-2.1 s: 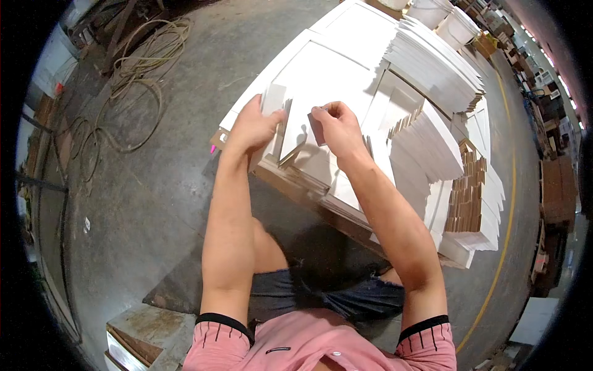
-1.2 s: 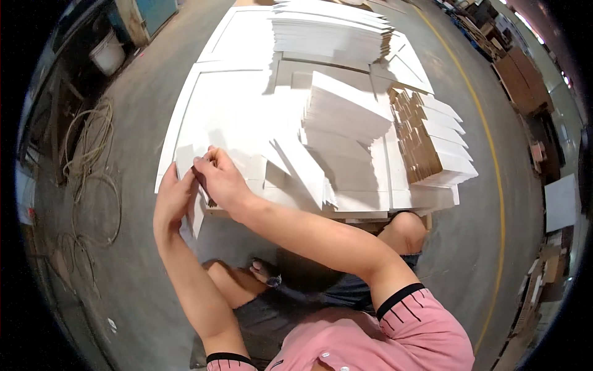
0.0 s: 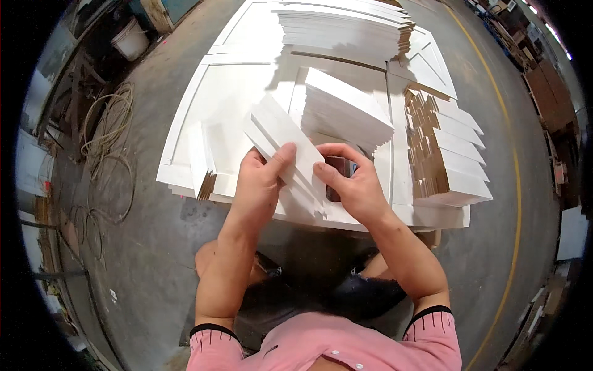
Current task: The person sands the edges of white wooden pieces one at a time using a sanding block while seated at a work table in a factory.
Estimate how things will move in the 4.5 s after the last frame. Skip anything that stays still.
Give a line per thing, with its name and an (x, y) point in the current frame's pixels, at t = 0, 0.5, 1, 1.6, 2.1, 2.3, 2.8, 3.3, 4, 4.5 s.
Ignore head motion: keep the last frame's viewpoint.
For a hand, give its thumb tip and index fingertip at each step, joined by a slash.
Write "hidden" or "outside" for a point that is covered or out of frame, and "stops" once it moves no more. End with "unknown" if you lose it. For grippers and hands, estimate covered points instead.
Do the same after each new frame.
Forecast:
dark red sanding block: (337, 173) (348, 171) (336, 184) (355, 176) (327, 166) (353, 152) (295, 188) (313, 181) (290, 212) (301, 211)
white mitred wooden piece: (267, 153) (256, 160) (276, 155) (263, 153) (235, 148) (235, 149) (262, 155) (278, 179) (277, 176) (274, 180)
small bunch of white wooden pieces: (289, 144) (278, 148) (309, 137) (341, 136) (299, 154) (304, 160) stops
left hand: (285, 143)/(292, 137) (264, 127)/(277, 125) (288, 144)/(302, 144) (274, 131)/(285, 129) (229, 126)/(244, 113) (227, 127)/(237, 112) (243, 128)/(263, 122) (264, 134)/(283, 133) stops
right hand: (318, 165)/(317, 151) (337, 172)/(330, 153) (322, 167)/(320, 155) (336, 171)/(334, 153) (312, 167)/(320, 162) (343, 156)/(344, 147) (286, 188)/(289, 172) (293, 190)/(305, 175) (279, 213)/(289, 202) (281, 213)/(301, 211)

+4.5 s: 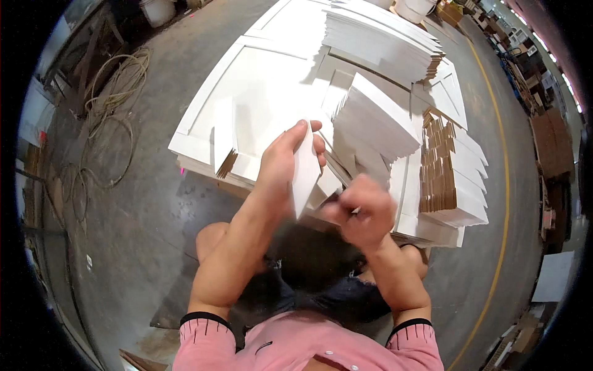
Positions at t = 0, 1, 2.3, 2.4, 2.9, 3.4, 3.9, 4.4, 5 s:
dark red sanding block: (333, 202) (415, 194) hidden hidden (389, 198) hidden hidden hidden hidden
white mitred wooden piece: (305, 169) (214, 130) hidden hidden hidden hidden hidden hidden hidden
small bunch of white wooden pieces: (328, 157) (328, 157) (332, 156) (333, 154) (305, 149) (327, 135) (341, 145) (339, 143) (357, 139)
white mitred wooden piece: hidden hidden hidden hidden hidden hidden (296, 137) (300, 133) (314, 156)
left hand: (302, 122)/(317, 126) (216, 109)/(206, 104) (314, 174)/(297, 178) (314, 174)/(297, 179) (317, 139)/(321, 131) (329, 146)/(336, 141) (328, 139)/(331, 132) (318, 140)/(329, 136) (321, 129)/(331, 132)
right hand: (313, 202)/(332, 202) (403, 185)/(421, 179) (356, 184)/(351, 159) (358, 182)/(353, 157) (329, 183)/(337, 162) (338, 170)/(356, 132) (368, 159)/(359, 150) (365, 155)/(360, 138) (369, 152)/(365, 133)

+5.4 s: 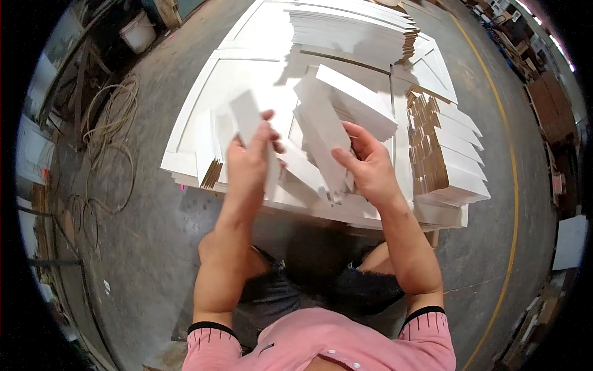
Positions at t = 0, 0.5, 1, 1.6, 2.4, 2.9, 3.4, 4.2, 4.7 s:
dark red sanding block: hidden hidden hidden (360, 177) (355, 185) (366, 182) (351, 195) (324, 196) (338, 173)
small bunch of white wooden pieces: (324, 134) (261, 108) (247, 101) stops
white mitred wooden piece: (256, 139) (230, 136) (212, 142) (237, 144) (281, 148) (306, 135) (315, 155) (313, 168) (294, 159)
left hand: (271, 123)/(272, 117) (237, 114)/(242, 111) (203, 127)/(213, 110) (227, 125)/(244, 113) (276, 129)/(282, 123) (306, 124)/(308, 126) (312, 131)/(322, 125) (292, 127)/(305, 137) (283, 138)/(287, 134)
right hand: (334, 149)/(337, 125) (274, 123)/(275, 102) (248, 95)/(258, 85) (357, 167)/(357, 158) (341, 200)/(345, 174) (349, 178)/(347, 173) (334, 183)/(349, 186) (308, 206)/(333, 192) (315, 177)/(336, 180)

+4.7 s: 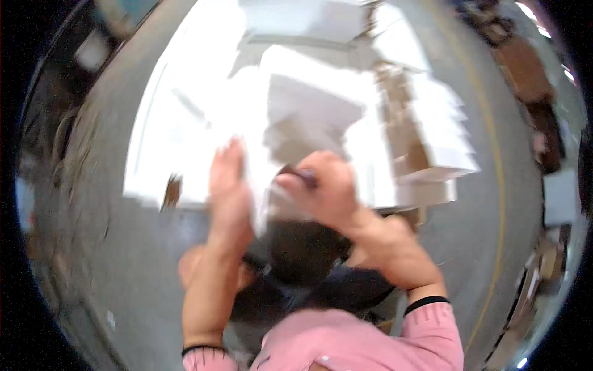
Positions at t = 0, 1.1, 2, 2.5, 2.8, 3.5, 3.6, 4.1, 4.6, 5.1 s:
dark red sanding block: (295, 178) (264, 209) (302, 167) (339, 165) (348, 173) (349, 189) (351, 195) (348, 200) (378, 156) (318, 156)
small bunch of white wooden pieces: (193, 100) (193, 100) (193, 100) (193, 100) (195, 101) (195, 103) (174, 92) (152, 163) stops
white mitred wooden piece: (250, 162) (222, 158) (230, 166) (172, 103) hidden hidden hidden hidden hidden hidden
left hand: (232, 143)/(238, 136) (209, 141)/(222, 159) (206, 138)/(219, 129) (179, 88)/(165, 88) (191, 86)/(167, 96) (201, 100)/(183, 88) (183, 99)/(164, 81) (165, 152)/(138, 123) (247, 184)/(259, 149) (251, 175)/(269, 163)
right hand: (274, 181)/(300, 178) (248, 227)/(279, 208) (279, 173)/(307, 174) (321, 166)/(348, 168) (329, 180)/(361, 176) (322, 201)/(363, 188) (326, 207)/(365, 193) (326, 210)/(361, 201) (368, 146)/(382, 160) (310, 156)/(317, 150)

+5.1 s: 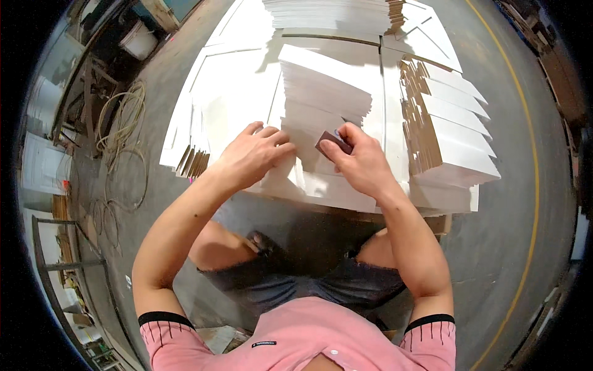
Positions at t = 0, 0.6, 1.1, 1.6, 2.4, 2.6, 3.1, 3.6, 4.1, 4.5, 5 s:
dark red sanding block: (334, 146) (324, 155) (313, 167) (317, 163) (325, 160) (324, 156) (338, 135) (340, 141) (335, 133) (329, 155) (328, 153)
thick bunch of white wooden pieces: (283, 160) (286, 117) (262, 130) (260, 134) (261, 134) (257, 131) (255, 134) (251, 131) (252, 132) (244, 131) (240, 128)
left hand: (272, 156)/(290, 148) (276, 151)/(261, 90) (273, 126)/(279, 121) (271, 129)/(272, 122) (268, 132)/(265, 120) (267, 132)/(263, 119) (263, 130)/(259, 116) (260, 131)/(260, 116) (262, 132)/(267, 117) (255, 129)/(259, 114) (248, 125)/(252, 113)
right hand: (325, 143)/(335, 140) (296, 152)/(297, 149) (292, 162)/(290, 149) (290, 166)/(294, 146) (310, 143)/(308, 133) (304, 150)/(303, 134) (332, 132)/(332, 110) (330, 130)/(338, 132) (316, 131)/(335, 131) (312, 151)/(334, 143) (311, 152)/(331, 143)

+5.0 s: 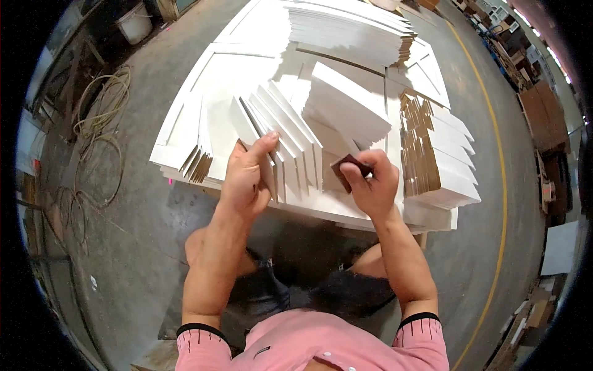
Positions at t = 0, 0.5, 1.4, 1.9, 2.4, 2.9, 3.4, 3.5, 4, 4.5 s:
dark red sanding block: (349, 172) (343, 167) (326, 164) (302, 169) (308, 174) (301, 158) (295, 165) hidden hidden hidden
thick bunch of white wooden pieces: (277, 136) (273, 135) (277, 133) (276, 129) (268, 126) (273, 124) (270, 122) (269, 120) stops
left hand: (273, 134)/(272, 121) (270, 130)/(267, 117) (285, 137)/(273, 119) (276, 133)/(260, 118) (267, 128)/(249, 111) (275, 128)/(260, 114) (272, 125)/(257, 111) (266, 124)/(247, 109) stops
right hand: (334, 169)/(352, 163) (331, 163)/(348, 160) (317, 156)/(330, 154) (310, 176)/(302, 166) (317, 183)/(307, 172) (312, 163)/(303, 151) (307, 174)/(297, 162) (315, 203)/(306, 193) (316, 212)/(305, 205) (319, 198)/(309, 190)

